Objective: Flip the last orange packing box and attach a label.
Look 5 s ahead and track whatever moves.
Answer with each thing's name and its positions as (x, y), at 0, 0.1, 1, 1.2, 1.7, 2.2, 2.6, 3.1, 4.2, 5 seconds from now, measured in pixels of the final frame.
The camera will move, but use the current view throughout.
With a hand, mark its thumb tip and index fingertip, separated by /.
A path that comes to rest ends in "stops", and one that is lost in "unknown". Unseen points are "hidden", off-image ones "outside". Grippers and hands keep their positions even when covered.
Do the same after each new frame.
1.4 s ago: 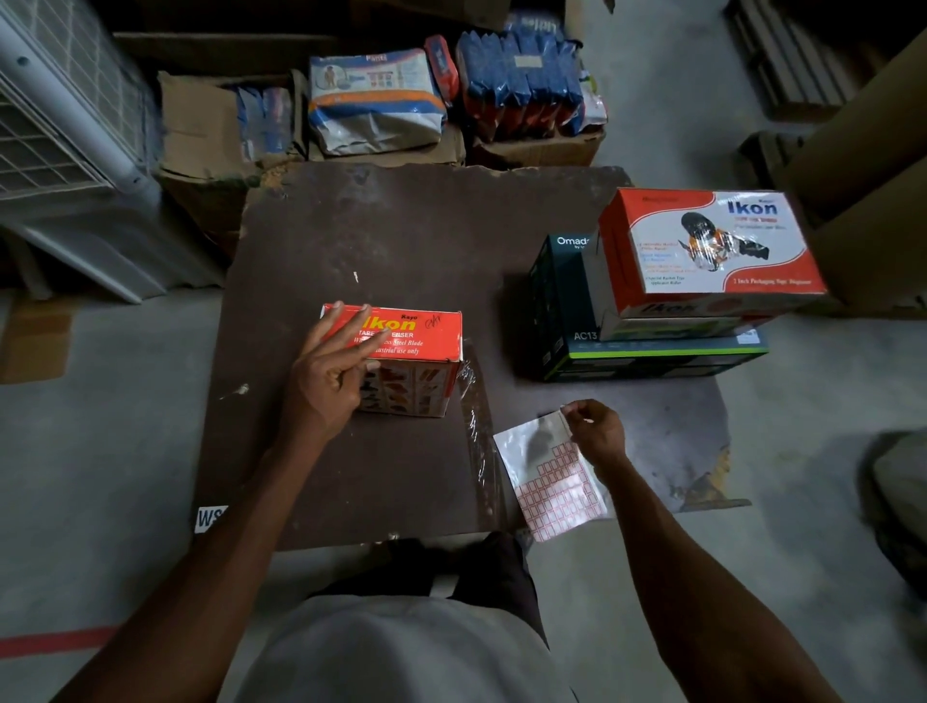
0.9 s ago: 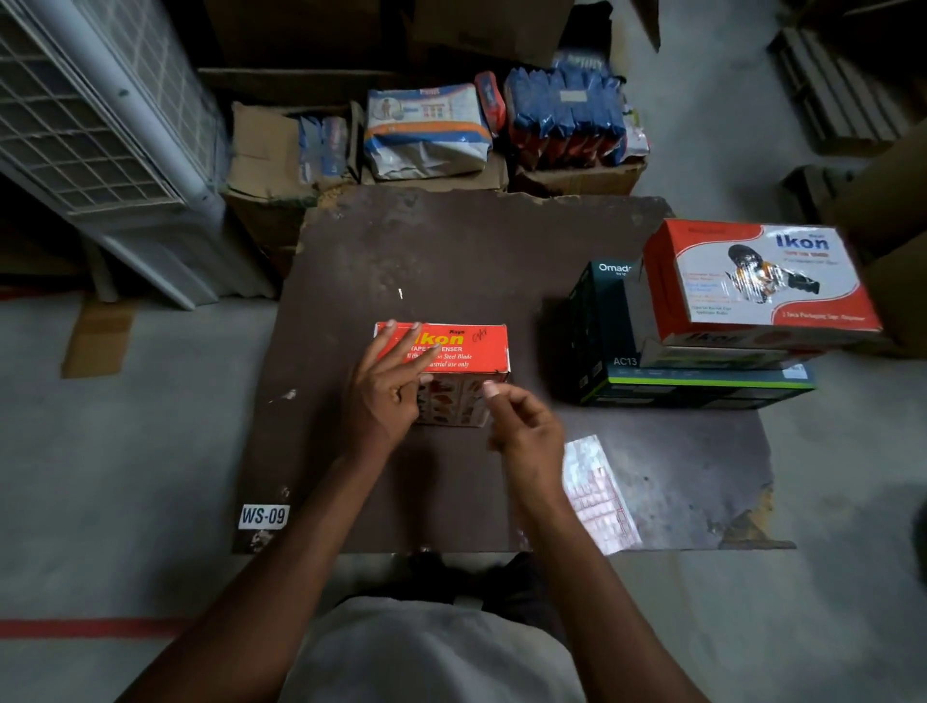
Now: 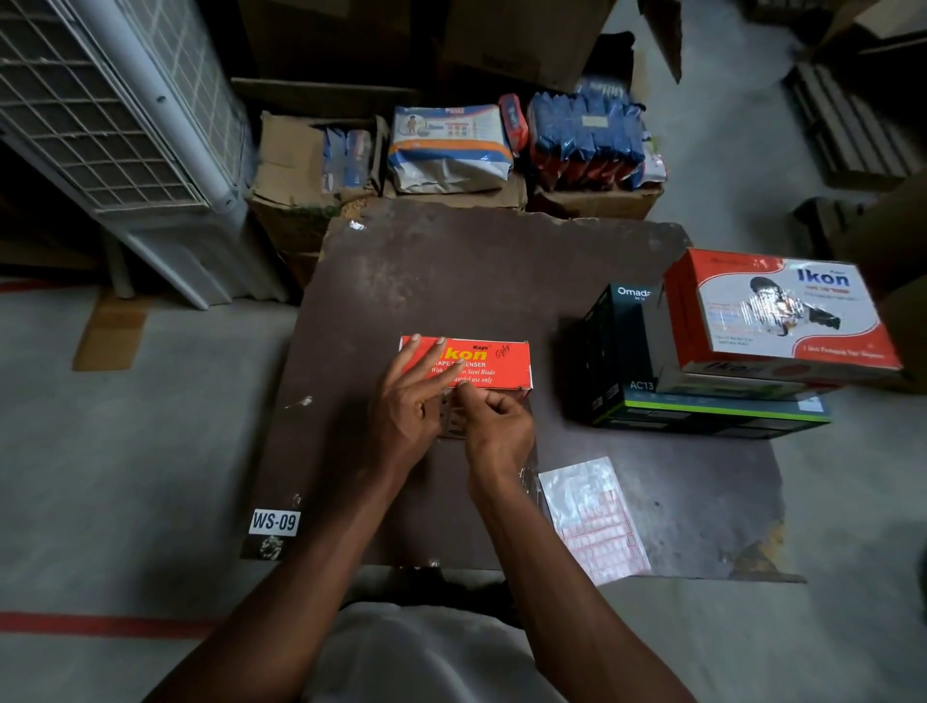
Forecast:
orange and white Ikon tape dispenser box: (466, 380) (466, 379) (466, 381) (466, 378) (466, 377) (461, 373) (457, 376) (440, 357) (467, 407) (464, 423)
left hand: (440, 385)/(457, 359) (435, 386)/(454, 358) (431, 384)/(457, 352) (430, 379)/(458, 350) (430, 372)/(456, 347) (437, 364)/(451, 330) (444, 392)/(406, 320) (475, 383)/(449, 300) (421, 392)/(413, 363) (418, 425)/(407, 382)
right hand: (462, 382)/(460, 397) (459, 380)/(466, 407) (481, 380)/(479, 371) (482, 379)/(482, 367) (473, 378)/(473, 368) (473, 385)/(469, 326) (472, 400)/(467, 337) (472, 388)/(484, 314) (522, 422)/(528, 399) (498, 419)/(511, 381)

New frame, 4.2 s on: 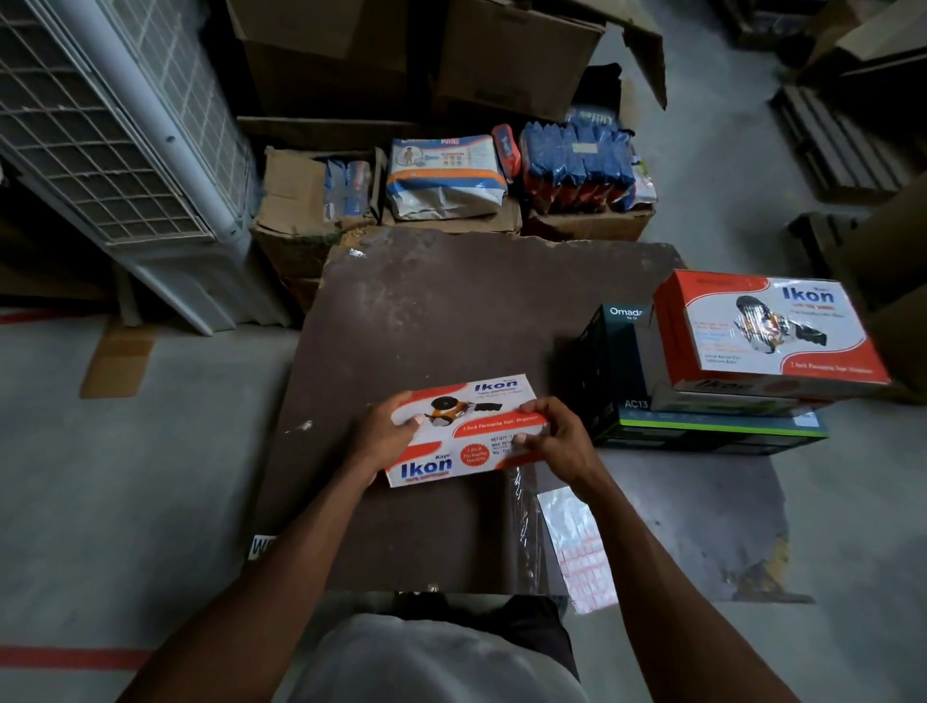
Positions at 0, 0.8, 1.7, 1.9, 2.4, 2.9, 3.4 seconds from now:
orange and white Ikon tape dispenser box: (463, 429) (460, 445) (587, 294) (710, 281) (835, 301) (818, 305) (812, 303)
left hand: (418, 415)/(409, 386) (415, 448)/(404, 405) (530, 301)/(511, 237) (656, 262)/(632, 209) (773, 273)/(759, 225) (757, 279)/(739, 232) (768, 281)/(747, 244)
right hand: (518, 443)/(523, 420) (494, 440)/(507, 402) (659, 284)/(669, 234) (794, 262)/(797, 219) (917, 276)/(904, 244) (902, 281)/(897, 248) (892, 283)/(882, 251)

